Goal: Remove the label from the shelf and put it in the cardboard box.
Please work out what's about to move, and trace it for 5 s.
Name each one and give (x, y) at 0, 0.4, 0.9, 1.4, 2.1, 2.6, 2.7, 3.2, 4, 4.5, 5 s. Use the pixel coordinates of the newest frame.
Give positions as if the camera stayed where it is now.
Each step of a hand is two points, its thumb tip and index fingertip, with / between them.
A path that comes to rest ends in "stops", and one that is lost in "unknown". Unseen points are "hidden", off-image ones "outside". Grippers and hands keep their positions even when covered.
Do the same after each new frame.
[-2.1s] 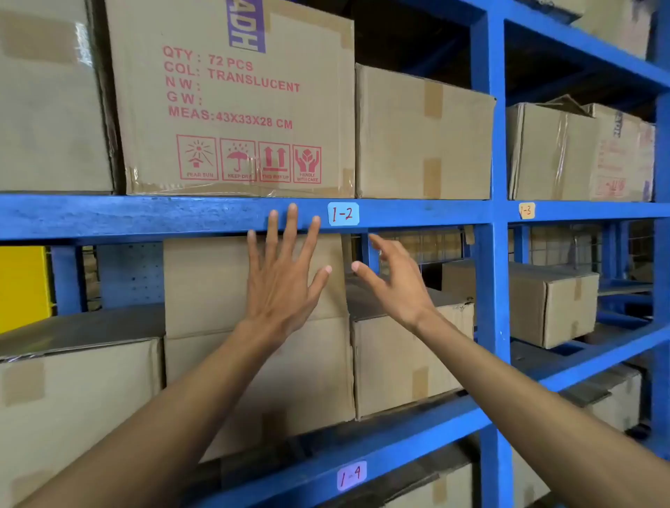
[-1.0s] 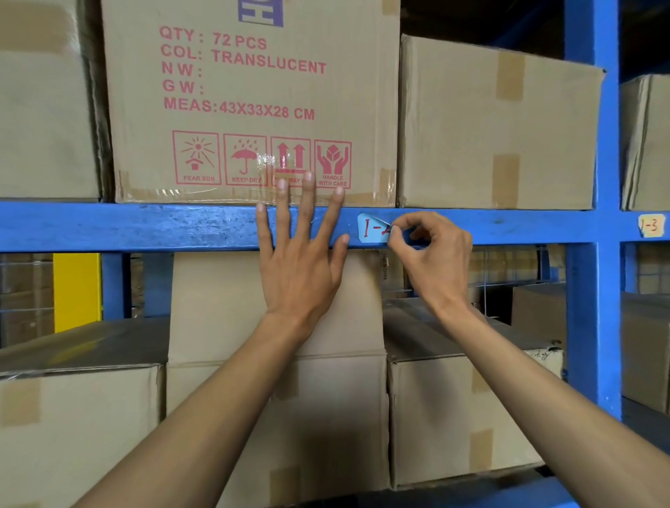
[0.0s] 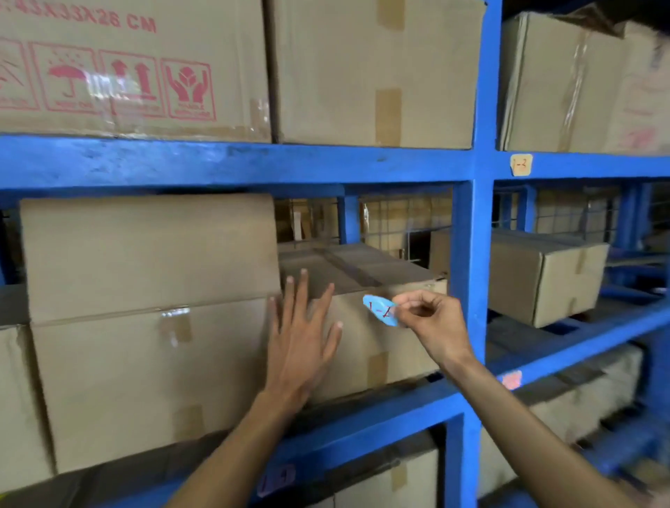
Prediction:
light blue 1-2 label: (381, 309) (422, 413) (441, 474) outside outside outside outside outside outside stops
left hand: (338, 321)/(329, 281) (389, 425)/(383, 388) (389, 437)/(387, 403) outside outside outside outside outside outside outside/(536, 503) (417, 499)/(418, 461)
right hand: (392, 311)/(392, 304) (435, 417)/(436, 409) (449, 473)/(451, 460) outside outside outside outside outside outside outside (467, 467)/(466, 449)

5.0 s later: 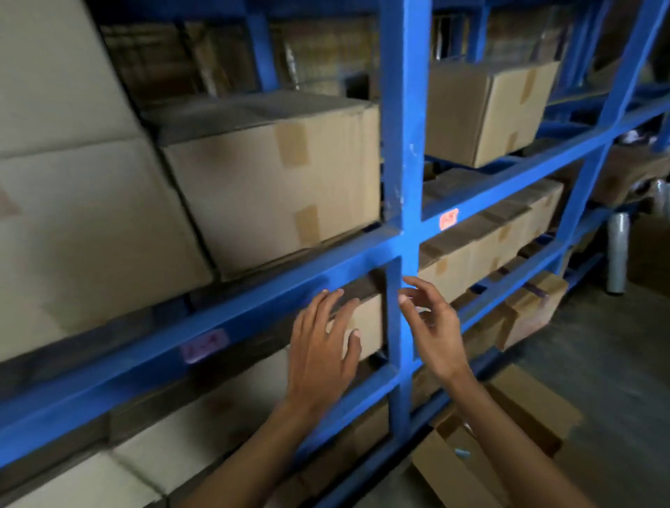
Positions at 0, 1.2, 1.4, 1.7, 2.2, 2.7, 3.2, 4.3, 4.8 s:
purple 1-4 label: (204, 345) (214, 350) (242, 336) (340, 344) (437, 380) (425, 402) (434, 392) (489, 406) (497, 436)
left hand: (352, 333)/(352, 303) (167, 357)/(153, 325) (166, 358)/(150, 324) (270, 376)/(274, 332) (386, 380)/(376, 362) (382, 388)/(375, 368) (399, 395)/(397, 373) (447, 350)/(455, 331) (447, 351)/(456, 330)
right hand: (400, 298)/(399, 283) (229, 346)/(228, 339) (258, 344)/(254, 339) (352, 352)/(347, 349) (453, 382)/(450, 381) (440, 399)/(438, 397) (450, 386)/(448, 386) (495, 379)/(498, 392) (504, 405)/(512, 410)

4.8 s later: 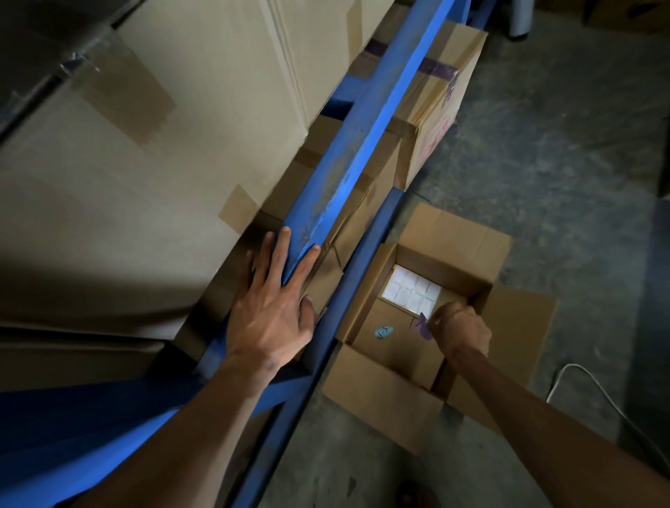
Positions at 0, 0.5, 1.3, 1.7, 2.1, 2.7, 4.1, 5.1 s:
purple 1-4 label: (422, 326) (413, 330) (399, 338) stops
salmon pink 1-5 label: hidden hidden hidden hidden hidden hidden (417, 303) (438, 346)
left hand: (306, 299)/(311, 245) (305, 298)/(311, 245) (308, 295)/(311, 242) (303, 315)/(294, 255) (21, 451)/(35, 236) unknown
right hand: (428, 320)/(441, 318) (437, 322)/(431, 321) (420, 315)/(408, 313) (375, 297)/(376, 283) unknown

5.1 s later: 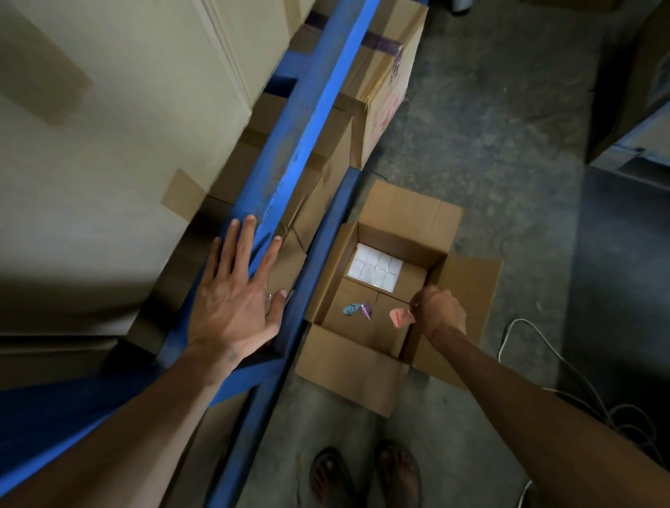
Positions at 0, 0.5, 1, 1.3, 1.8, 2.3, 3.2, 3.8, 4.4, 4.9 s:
salmon pink 1-5 label: (401, 316) (374, 332) stops
left hand: (281, 290)/(270, 234) (281, 290)/(270, 233) (284, 303)/(271, 235) (77, 232)/(88, 79) unknown
right hand: (415, 305)/(420, 299) (404, 305)/(405, 303) (358, 280)/(364, 253) (190, 16)/outside unknown

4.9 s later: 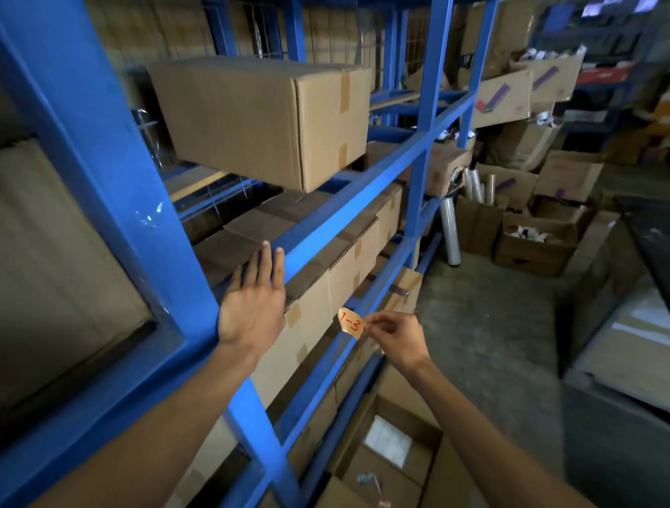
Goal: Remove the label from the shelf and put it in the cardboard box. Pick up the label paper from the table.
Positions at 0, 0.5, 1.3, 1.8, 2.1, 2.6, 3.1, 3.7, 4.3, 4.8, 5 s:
pale orange 1-3 label: (351, 323) (355, 370) (392, 458) (405, 464) (411, 468) outside outside outside hidden hidden hidden
left hand: (279, 295)/(272, 245) (312, 354)/(311, 306) (321, 411)/(325, 382) (321, 414)/(324, 385) (320, 414)/(323, 386) (320, 413)/(324, 386) (320, 416)/(323, 385) (370, 434)/(371, 390) outside unknown
right hand: (369, 328)/(364, 323) (369, 378)/(364, 371) (392, 450)/(389, 449) (404, 446)/(406, 447) (408, 441)/(411, 441) (409, 436)/(412, 438) (401, 438)/(401, 436) (426, 428)/(447, 405) outside unknown

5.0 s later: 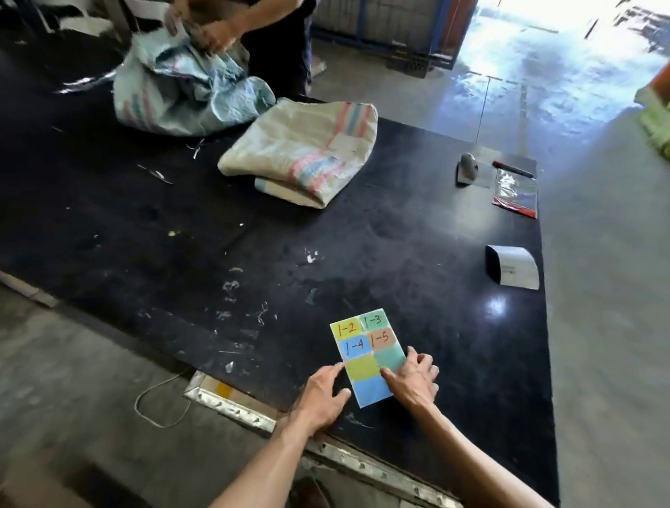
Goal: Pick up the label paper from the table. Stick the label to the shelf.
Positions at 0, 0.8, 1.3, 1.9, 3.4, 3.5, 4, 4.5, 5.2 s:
multicolored label sheet: (370, 357) (366, 357) (348, 342) (21, 414) hidden hidden hidden hidden hidden
brown 1-5 label: (382, 338) (382, 336) (355, 321) outside hidden hidden hidden hidden hidden
left hand: (347, 390)/(340, 362) (356, 403)/(353, 368) (335, 386)/(327, 366) outside unknown
right hand: (382, 366)/(410, 348) (388, 346)/(400, 347) (359, 322)/(359, 330) (34, 365)/(38, 373) unknown

